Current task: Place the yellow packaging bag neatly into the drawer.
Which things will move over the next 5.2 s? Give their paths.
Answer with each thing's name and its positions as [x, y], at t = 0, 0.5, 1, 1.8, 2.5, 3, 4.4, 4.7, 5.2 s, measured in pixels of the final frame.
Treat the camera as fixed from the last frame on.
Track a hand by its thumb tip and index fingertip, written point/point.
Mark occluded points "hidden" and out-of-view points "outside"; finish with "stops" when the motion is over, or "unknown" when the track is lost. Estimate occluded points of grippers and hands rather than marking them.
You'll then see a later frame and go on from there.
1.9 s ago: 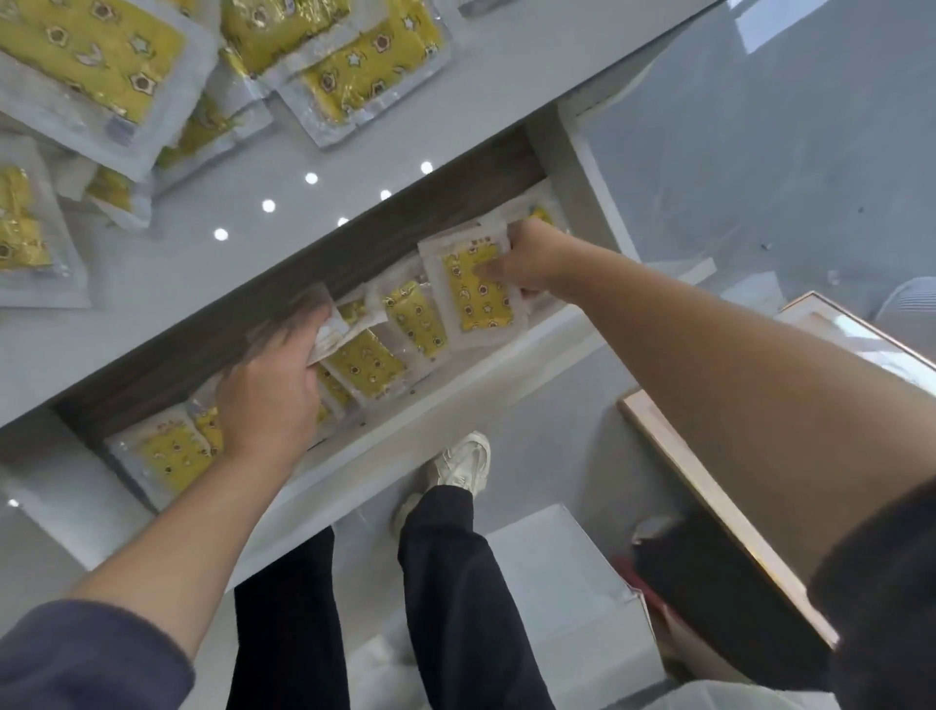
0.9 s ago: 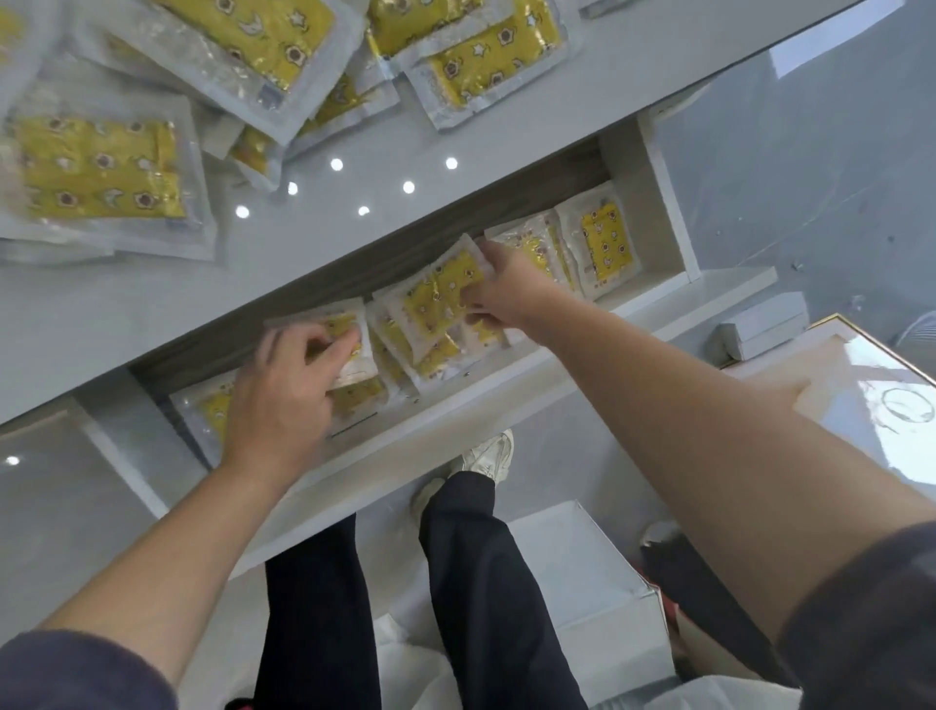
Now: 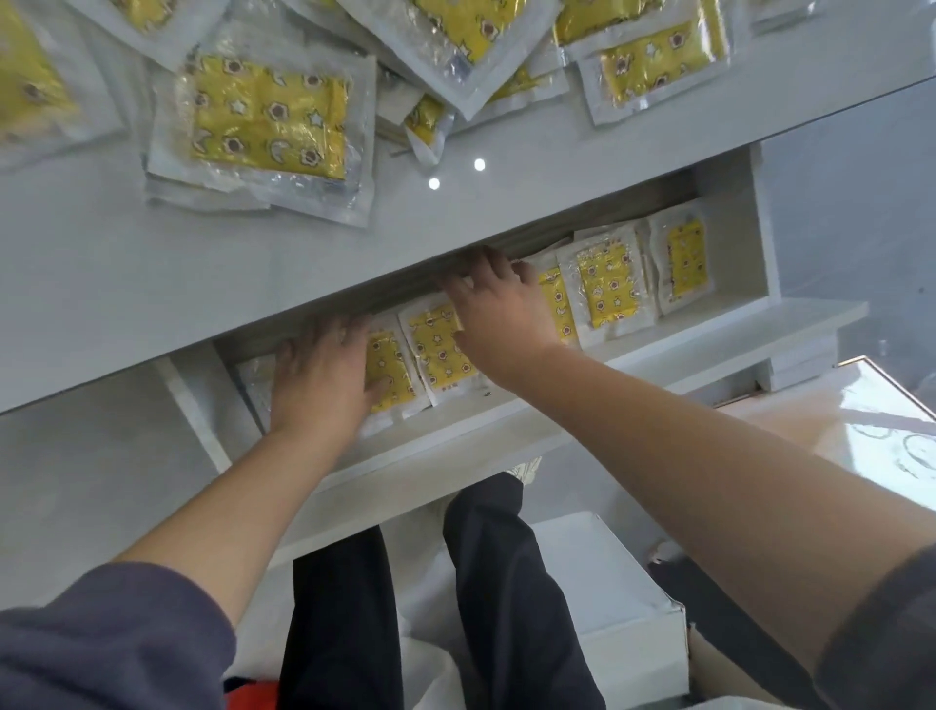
yellow patterned packet: [268, 120] [316, 145] [327, 159] [343, 155] [359, 293] [299, 414] [302, 406] [307, 405] [315, 404]
bunch of yellow patterned packets: [468, 26] [468, 26] [443, 6] [459, 176] [445, 322] [465, 343] [384, 354] [317, 376] [372, 382]
left hand: [381, 382]/[363, 327] [305, 178]/[290, 73] [316, 163]/[285, 79] [359, 88]/[393, 115] [403, 296]/[387, 288] [300, 395]/[272, 389] [263, 400]/[281, 343] [225, 395]/[238, 352] [301, 399]/[294, 349]
right hand: [459, 321]/[443, 271] [458, 66]/[512, 73] [479, 81]/[518, 90] [684, 16]/[525, 75] [446, 334]/[440, 325] [464, 357]/[493, 322] [382, 365]/[419, 321] [331, 378]/[344, 373] [404, 368]/[419, 386]

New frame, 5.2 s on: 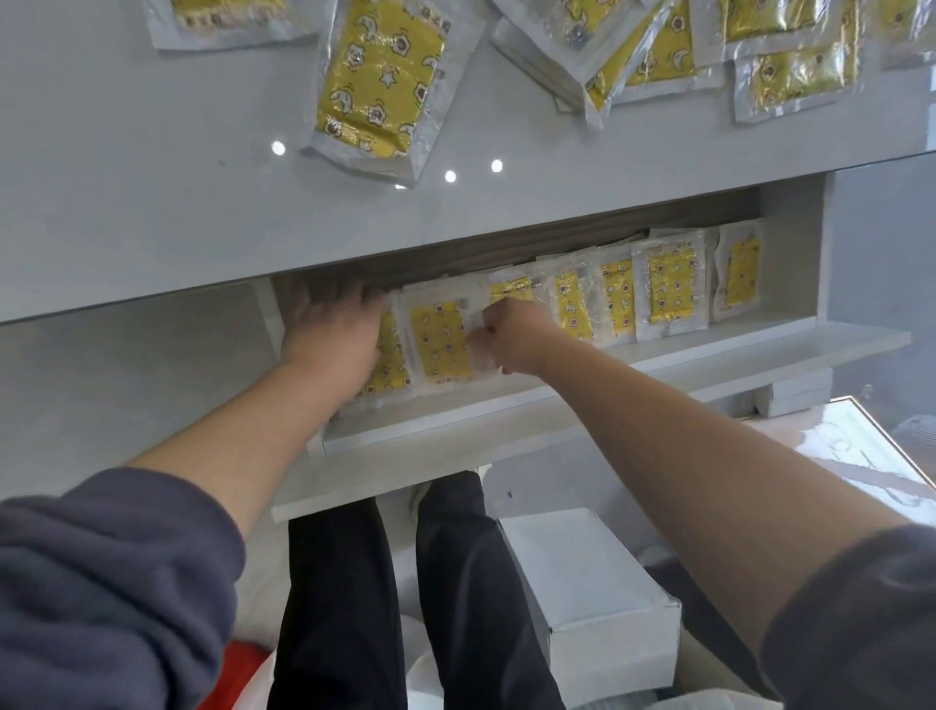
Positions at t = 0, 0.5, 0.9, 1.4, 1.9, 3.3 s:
yellow patterned packet: [234, 12] [234, 12] outside outside [397, 40] [407, 308]
yellow patterned packet: outside outside outside outside [451, 80] hidden
yellow patterned packet: [380, 76] [380, 76] [389, 97] [460, 140] [536, 260] [577, 281]
left hand: [371, 347]/[370, 296] [383, 212]/[381, 228] [278, 16]/outside outside outside [460, 303]/[464, 273]
right hand: [477, 331]/[490, 350] [511, 214]/[529, 255] [368, 55]/[489, 54] [432, 92]/[450, 118] [544, 255]/[572, 284] [608, 283]/[629, 266]

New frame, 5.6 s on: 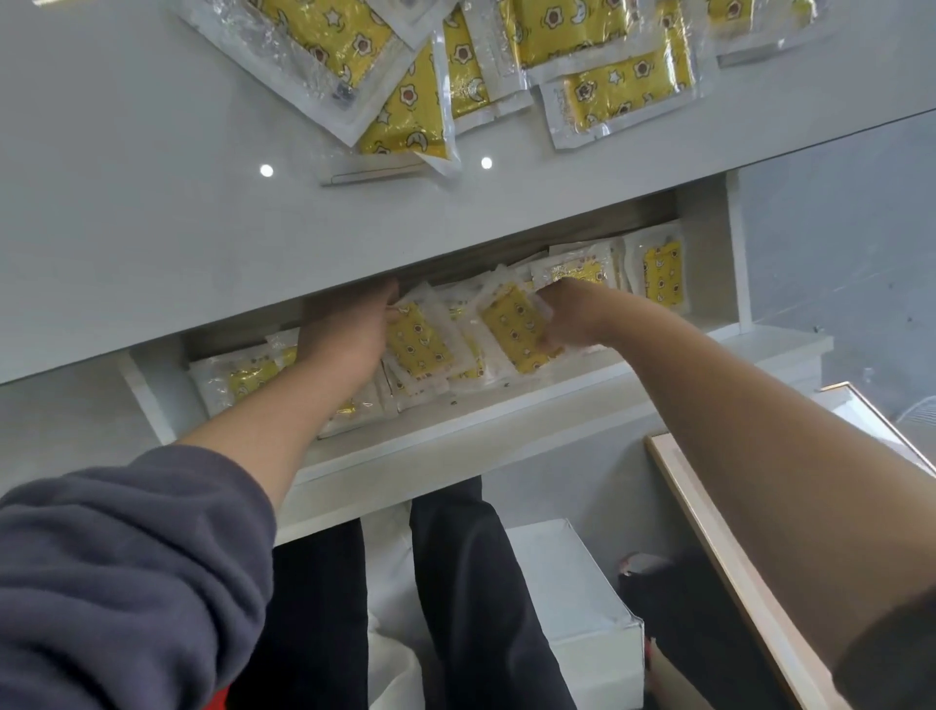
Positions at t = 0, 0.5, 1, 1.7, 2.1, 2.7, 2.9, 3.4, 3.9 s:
yellow patterned packet: hidden [417, 355] [445, 355] hidden hidden hidden hidden hidden hidden
right hand: [536, 340]/[531, 293] [533, 342]/[563, 325] [539, 330]/[564, 332] [523, 320]/[546, 313] [522, 331]/[533, 323] [522, 328]/[529, 324] [528, 321]/[535, 319] [518, 328]/[532, 339] [525, 333]/[520, 345]

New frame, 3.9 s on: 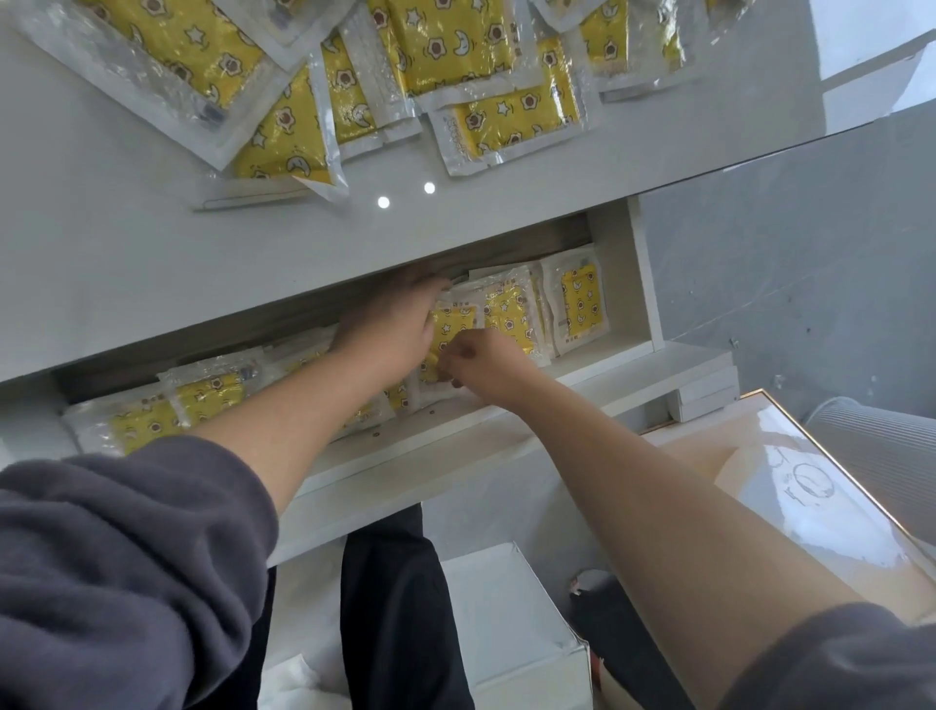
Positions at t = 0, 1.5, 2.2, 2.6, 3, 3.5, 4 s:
yellow patterned packet: [168, 41] [179, 30] [172, 17] [262, 137] [272, 113] [432, 230] [487, 334]
bunch of yellow patterned packets: hidden outside outside [444, 20] [488, 99] [611, 208] [606, 262]
left hand: [428, 310]/[447, 271] [219, 61]/outside [181, 44]/[171, 4] [286, 125]/[288, 80] [289, 113]/[239, 71] [453, 236]/[397, 169] [485, 319]/[477, 310]
right hand: [447, 358]/[444, 371] outside outside [405, 16]/[411, 20] [463, 100]/[465, 91] [603, 208]/[579, 203] [607, 279]/[604, 281]

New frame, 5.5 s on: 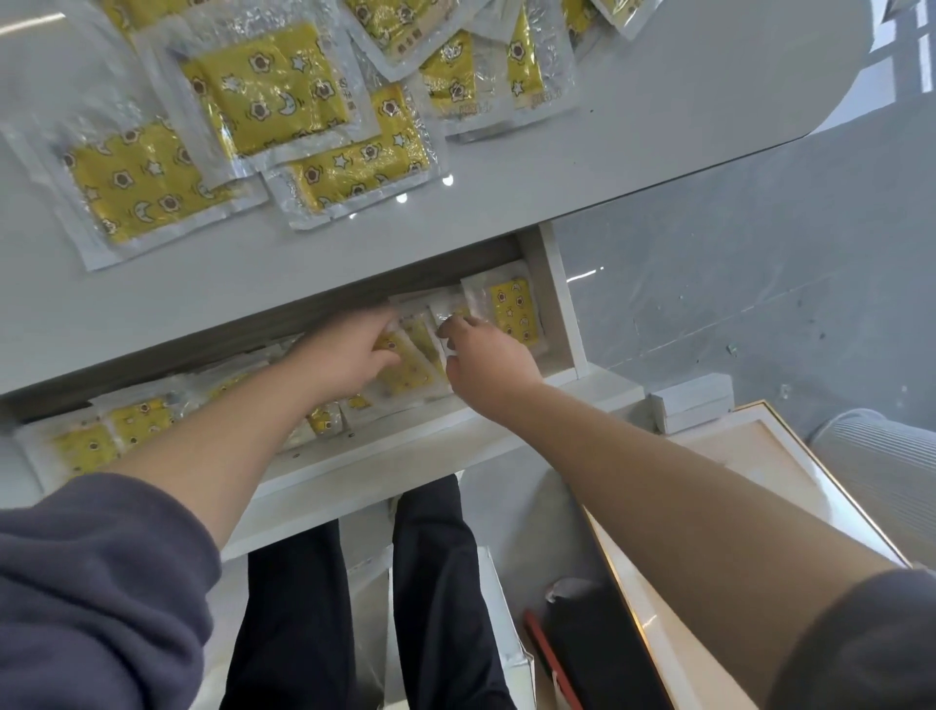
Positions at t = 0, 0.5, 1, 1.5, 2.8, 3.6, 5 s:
yellow patterned packet: [402, 362] [333, 386] [303, 377] [303, 377] hidden hidden hidden
yellow patterned packet: [266, 91] [266, 91] [266, 91] outside outside [189, 321] [167, 439]
yellow patterned packet: [358, 158] [358, 158] [358, 158] [374, 150] [314, 47] stops
yellow patterned packet: [143, 179] [143, 179] [143, 179] [143, 179] [20, 173] [357, 381] [261, 415]
left hand: [398, 353]/[393, 336] [306, 364]/[321, 324] [243, 150]/[235, 112] [227, 38]/outside outside [187, 344]/[176, 290] [133, 456]/[82, 457]
right hand: [463, 355]/[442, 328] [443, 360]/[399, 305] [362, 187]/[390, 142] [331, 118]/[449, 166] [81, 209]/[74, 160] [350, 399]/[357, 385] [305, 408]/[320, 408]

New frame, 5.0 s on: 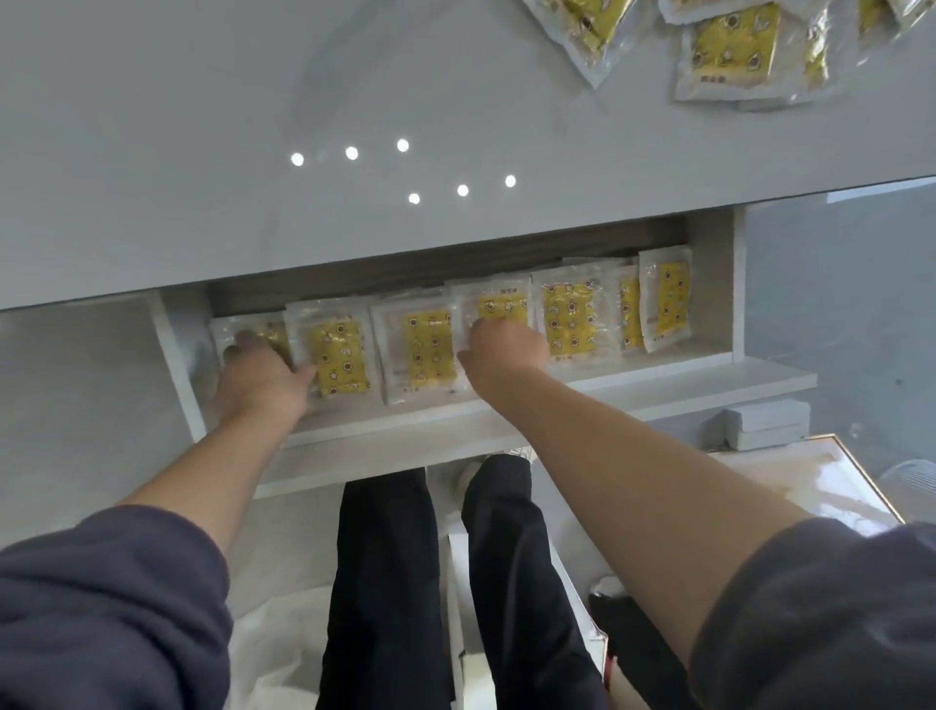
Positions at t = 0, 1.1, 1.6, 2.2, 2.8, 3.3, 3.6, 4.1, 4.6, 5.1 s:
yellow patterned packet: [589, 22] outside [543, 32] [596, 41] [705, 7] [605, 44] [470, 233] [290, 370] [269, 366] [287, 366]
yellow patterned packet: outside outside outside outside outside outside [858, 78] [428, 369] [386, 348] [408, 339]
yellow patterned packet: outside outside outside outside outside outside [758, 101] [387, 381] [351, 358] [371, 350]
yellow patterned packet: outside outside outside outside outside outside [541, 181] [308, 381] [310, 356] [321, 359]
left hand: [309, 365]/[260, 358] [636, 46]/outside [630, 13]/outside outside outside outside [511, 212]/[499, 172] [291, 376]/[287, 368] [250, 385]/[214, 367] [322, 352]/[312, 289]
right hand: [474, 348]/[484, 351] [770, 33]/outside outside outside outside outside [864, 91]/[884, 115] [403, 356]/[459, 349] [389, 345]/[435, 329] [415, 336]/[457, 318]

